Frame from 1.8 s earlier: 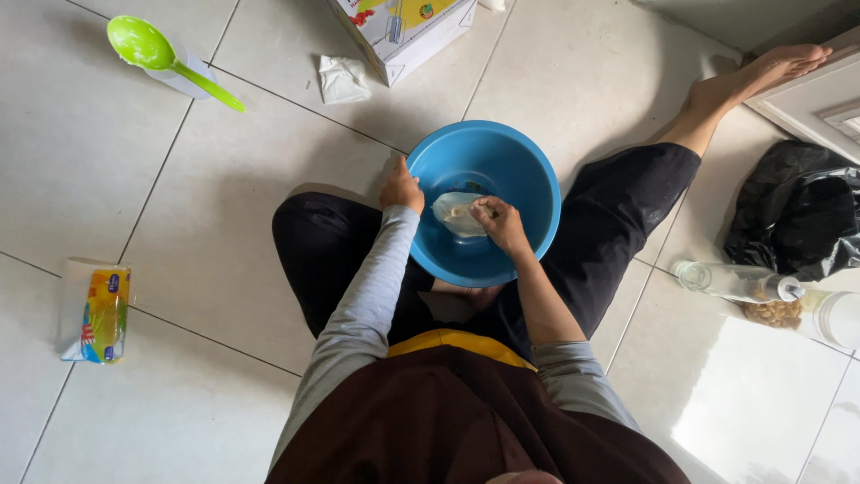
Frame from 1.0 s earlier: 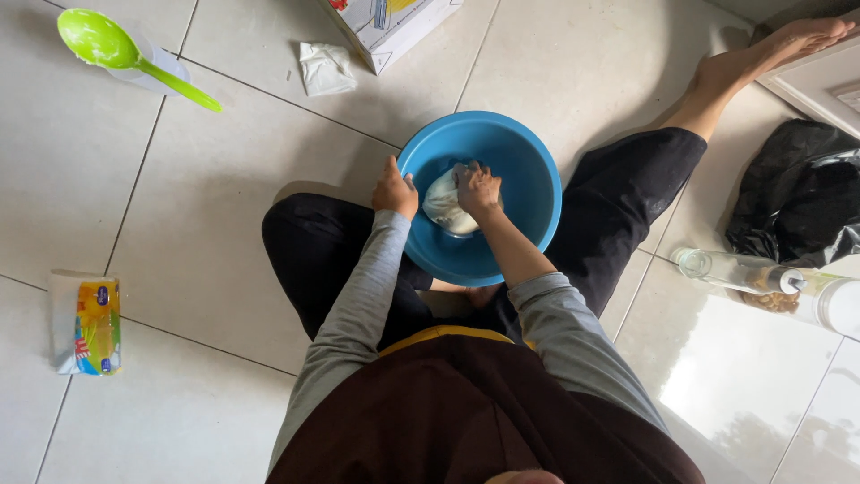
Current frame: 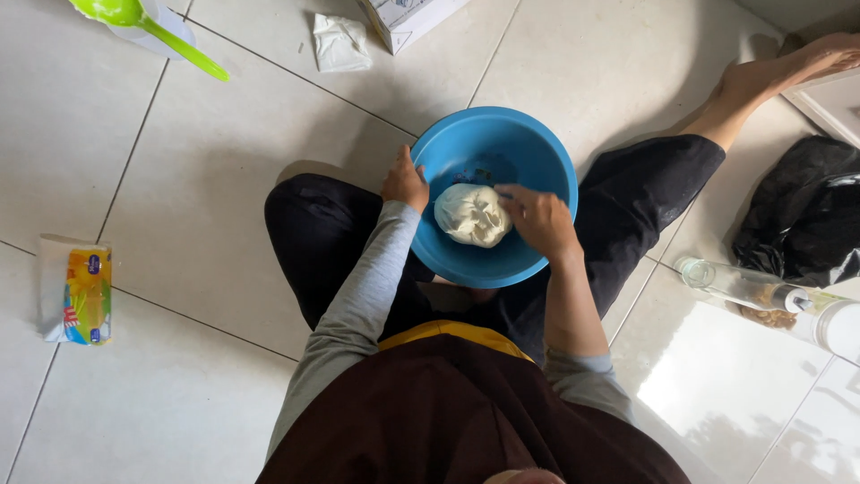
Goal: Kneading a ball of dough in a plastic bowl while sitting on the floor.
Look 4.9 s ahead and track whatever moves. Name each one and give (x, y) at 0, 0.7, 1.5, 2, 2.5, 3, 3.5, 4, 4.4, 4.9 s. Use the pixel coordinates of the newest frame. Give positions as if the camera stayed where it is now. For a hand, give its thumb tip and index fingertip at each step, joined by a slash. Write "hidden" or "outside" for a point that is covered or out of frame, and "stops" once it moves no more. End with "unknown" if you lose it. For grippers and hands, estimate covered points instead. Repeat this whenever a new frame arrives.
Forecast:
white dough ball: (473, 215) (484, 224) (483, 224) (473, 230) (483, 242) (489, 184) (473, 203) (473, 204) (471, 207) (461, 208)
right hand: (501, 202)/(497, 191) (436, 233)/(444, 230) (464, 203)/(472, 187) (454, 214)/(471, 201) (484, 232)/(494, 220) (495, 183)/(499, 173) (445, 228)/(447, 220) (454, 245)/(449, 230) (494, 189)/(493, 187) (429, 174)/(462, 171)

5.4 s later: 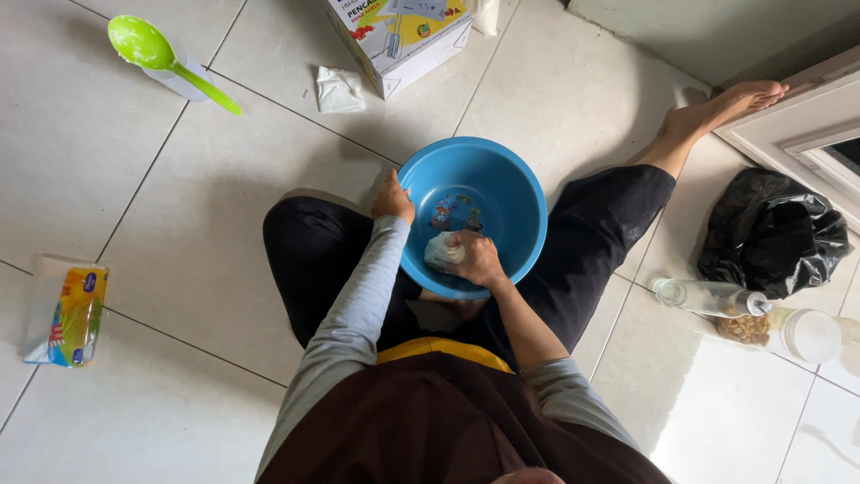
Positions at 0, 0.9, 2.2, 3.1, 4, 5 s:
white dough ball: (447, 251) (463, 204) (453, 229) (462, 243) (454, 240) (461, 228)
right hand: (443, 267)/(451, 247) (446, 221)/(465, 223) (476, 247)/(474, 245) (456, 246)/(481, 246) (416, 244)/(422, 236) (429, 205)/(438, 203)

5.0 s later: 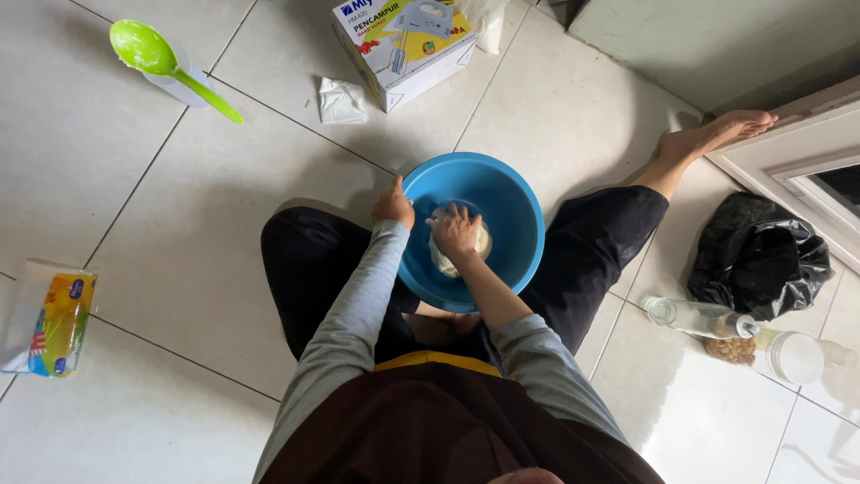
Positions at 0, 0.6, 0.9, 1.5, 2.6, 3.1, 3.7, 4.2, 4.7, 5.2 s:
white dough ball: (460, 245) (467, 251) (462, 241) (471, 261) (461, 221) (453, 220) (452, 241) (454, 251) (453, 249) (453, 260)
right hand: (429, 222)/(437, 220) (467, 227)/(475, 225) (428, 221)/(438, 209) (474, 269)/(483, 250) (460, 228)/(474, 210) (425, 202)/(440, 204) (437, 250)/(445, 229) (437, 244)/(457, 234) (433, 234)/(439, 225) (437, 273)/(451, 244)

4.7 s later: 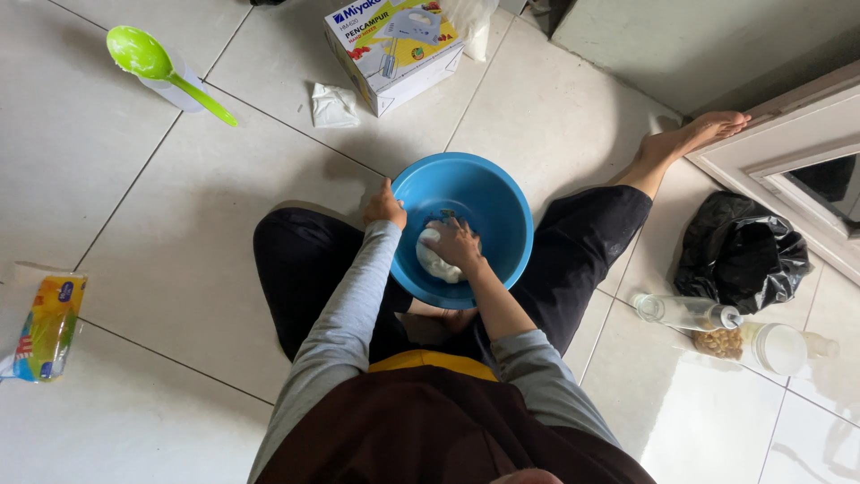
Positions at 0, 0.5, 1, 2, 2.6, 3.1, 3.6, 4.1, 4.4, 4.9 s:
white dough ball: (442, 251) (443, 262) (444, 242) (450, 268) (469, 270) (464, 254) (446, 231) (444, 228) (438, 228) (441, 256)
right hand: (423, 238)/(428, 228) (427, 276)/(440, 247) (415, 221)/(433, 215) (451, 262)/(460, 253) (503, 261)/(515, 258) (506, 250)/(513, 242) (452, 225)/(469, 217) (442, 209)/(456, 197) (412, 213)/(422, 211) (442, 267)/(440, 248)

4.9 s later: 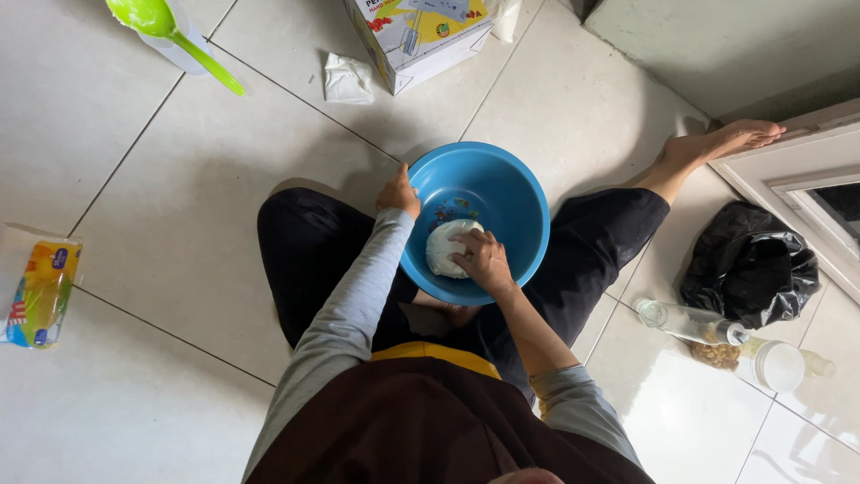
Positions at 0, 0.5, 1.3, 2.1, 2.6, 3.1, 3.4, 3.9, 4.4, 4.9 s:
white dough ball: (453, 249) (447, 229) (465, 250) (448, 229) (469, 248) (454, 218) (450, 228) (462, 247) (456, 255) (476, 219)
right hand: (453, 260)/(452, 240) (442, 198)/(453, 183) (467, 263)/(483, 249) (422, 218)/(429, 217) (478, 259)/(487, 248) (449, 190)/(463, 185) (419, 219)/(425, 212) (448, 244)/(481, 196) (451, 248)/(463, 230) (471, 226)/(483, 209)

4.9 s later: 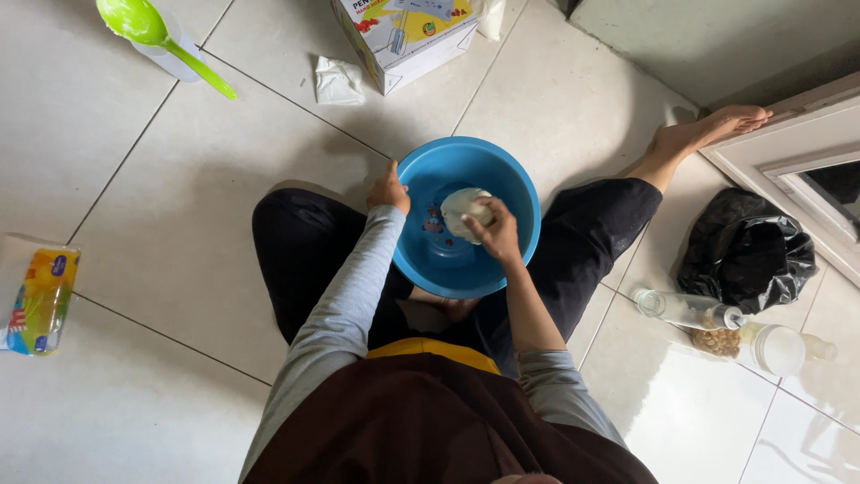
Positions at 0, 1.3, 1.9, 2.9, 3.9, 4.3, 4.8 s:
white dough ball: (466, 214) (446, 223) (460, 245) (442, 240) (449, 232) (447, 233) (457, 255)
right hand: (462, 220)/(473, 203) (411, 220)/(419, 209) (466, 230)/(487, 211) (411, 207)/(443, 209) (447, 201)/(453, 204) (420, 197)/(427, 198) (440, 265)/(457, 259)

